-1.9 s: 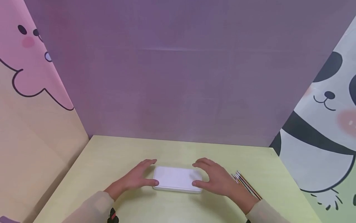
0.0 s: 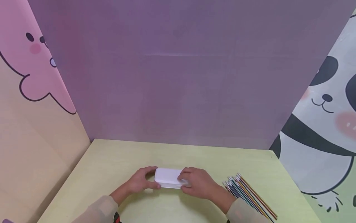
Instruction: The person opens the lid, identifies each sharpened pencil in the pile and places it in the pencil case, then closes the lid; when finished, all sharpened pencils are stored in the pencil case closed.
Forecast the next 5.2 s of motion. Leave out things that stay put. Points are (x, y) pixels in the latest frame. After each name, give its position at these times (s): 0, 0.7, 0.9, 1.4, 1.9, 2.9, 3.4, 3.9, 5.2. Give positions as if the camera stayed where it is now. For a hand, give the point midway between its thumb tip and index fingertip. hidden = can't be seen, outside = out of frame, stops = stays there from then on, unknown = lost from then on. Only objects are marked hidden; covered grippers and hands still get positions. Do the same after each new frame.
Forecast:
white plastic pencil case: (177, 178) (177, 179) (178, 179) (179, 179) (179, 179) (181, 173) stops
right hand: (187, 181) (189, 180) (188, 179) (200, 174) (209, 174) (209, 160) (210, 157) (208, 157) (229, 161)

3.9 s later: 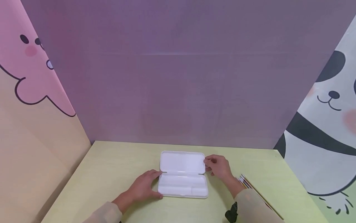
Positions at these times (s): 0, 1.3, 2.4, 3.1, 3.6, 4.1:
right hand: (210, 158) (232, 162) (251, 191) (251, 191) (251, 192) (252, 187)

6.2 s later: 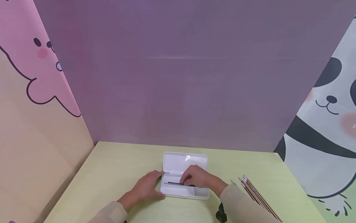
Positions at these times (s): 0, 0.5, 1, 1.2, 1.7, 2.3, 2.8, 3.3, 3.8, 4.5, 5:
teal striped pencil: hidden hidden hidden hidden (249, 202) (249, 202) (249, 201) (248, 199) (232, 181) (191, 178) (183, 184)
right hand: (189, 181) (190, 180) (206, 172) (220, 174) (246, 189) (249, 191) (248, 191) (246, 190) (231, 174) (194, 174) (184, 179)

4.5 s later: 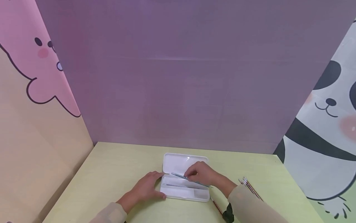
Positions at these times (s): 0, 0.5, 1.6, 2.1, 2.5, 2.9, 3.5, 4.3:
teal striped pencil: (190, 180) (183, 185) stops
red striped pencil: (219, 211) (219, 211) (219, 211) (219, 211) (219, 211) (219, 211) (222, 213) (226, 210)
right hand: (193, 176) (184, 180) (187, 179) (200, 175) (218, 183) (227, 196) (226, 205) (227, 203)

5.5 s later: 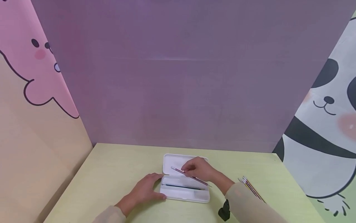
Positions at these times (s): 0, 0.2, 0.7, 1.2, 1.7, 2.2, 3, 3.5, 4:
red striped pencil: (191, 177) (186, 177) (182, 185) stops
right hand: (190, 170) (185, 171) (182, 181) (183, 182) (190, 178) (210, 172) (242, 188) (244, 194) (245, 194)

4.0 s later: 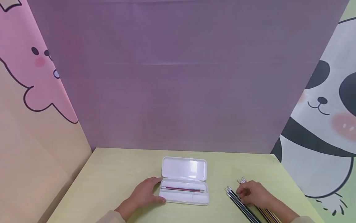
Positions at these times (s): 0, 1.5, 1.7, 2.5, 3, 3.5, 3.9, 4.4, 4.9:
dark blue striped pencil: (244, 205) (243, 198) (239, 193) (193, 178) (182, 185) stops
right hand: (243, 195) (240, 188) (236, 183) (194, 174) (182, 182) (183, 185) (184, 185) (185, 182) (206, 176)

